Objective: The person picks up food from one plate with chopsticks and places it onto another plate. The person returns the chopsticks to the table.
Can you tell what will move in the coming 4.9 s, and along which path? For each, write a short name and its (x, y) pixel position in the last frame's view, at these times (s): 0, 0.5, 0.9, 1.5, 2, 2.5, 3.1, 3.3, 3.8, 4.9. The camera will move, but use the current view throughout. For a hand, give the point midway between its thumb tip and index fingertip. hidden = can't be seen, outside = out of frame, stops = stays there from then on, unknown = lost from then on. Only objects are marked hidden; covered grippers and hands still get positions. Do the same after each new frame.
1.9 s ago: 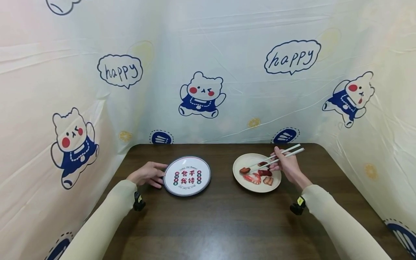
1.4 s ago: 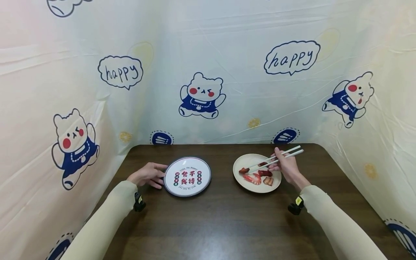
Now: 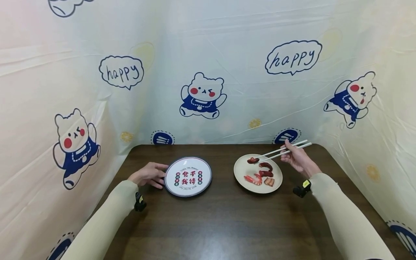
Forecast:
pair of white chopsticks: (283, 151) (283, 149) (280, 146) (279, 146) (277, 146) (275, 146) (274, 146) (274, 146) (270, 145) (253, 145)
round brown food piece: (253, 160) (253, 160) (253, 159) (252, 158) (249, 158) (247, 159) (246, 159) (246, 159) (242, 158) (227, 156)
right hand: (278, 145) (278, 142) (276, 139) (274, 139) (273, 139) (270, 139) (269, 140) (269, 140) (265, 139) (250, 136)

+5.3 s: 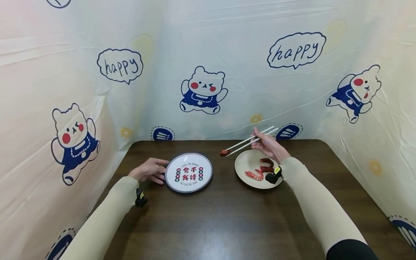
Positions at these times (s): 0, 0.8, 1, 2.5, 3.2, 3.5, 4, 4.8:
pair of white chopsticks: (250, 141) (241, 143) (238, 143) (223, 147) (217, 149) (216, 150) (213, 151) (212, 150)
round brown food piece: (224, 153) (215, 155) (213, 155) (196, 160) (190, 162) (189, 163) (186, 163) (185, 163)
right hand: (248, 132) (238, 135) (235, 135) (218, 141) (212, 142) (210, 143) stops

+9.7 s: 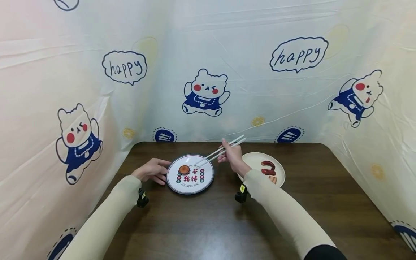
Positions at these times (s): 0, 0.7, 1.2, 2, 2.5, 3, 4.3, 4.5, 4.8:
pair of white chopsticks: (221, 151) (229, 149) (234, 146) (238, 145) (242, 145) (249, 144) (265, 145) (268, 145) (274, 147)
right hand: (215, 144) (224, 141) (229, 139) (233, 137) (237, 137) (244, 136) (260, 138) (263, 138) (268, 141)

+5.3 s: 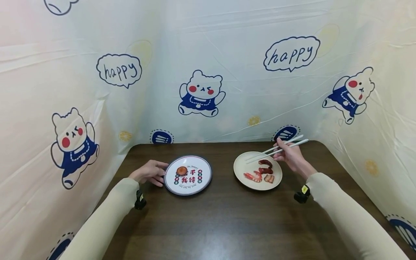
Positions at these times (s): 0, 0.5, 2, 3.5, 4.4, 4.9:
pair of white chopsticks: (276, 150) (281, 152) (292, 158) (293, 159) (288, 154) (285, 148)
dark red wedge-shaped meat piece: (265, 171) (265, 171) (265, 171) (265, 171) (261, 165) (259, 160)
right hand: (270, 143) (276, 145) (287, 151) (288, 153) (283, 146) (281, 141)

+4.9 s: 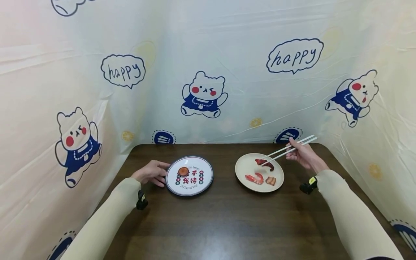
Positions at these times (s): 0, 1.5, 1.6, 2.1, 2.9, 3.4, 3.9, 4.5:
pair of white chopsticks: (287, 150) (283, 147) (283, 147) (283, 147) (281, 147) (277, 147) (274, 147) (270, 147)
dark red wedge-shaped meat piece: (261, 162) (256, 161) (256, 161) (256, 161) (254, 160) (250, 160) (248, 161) (244, 161)
right hand: (283, 143) (278, 140) (278, 140) (278, 140) (276, 140) (272, 139) (269, 140) (265, 140)

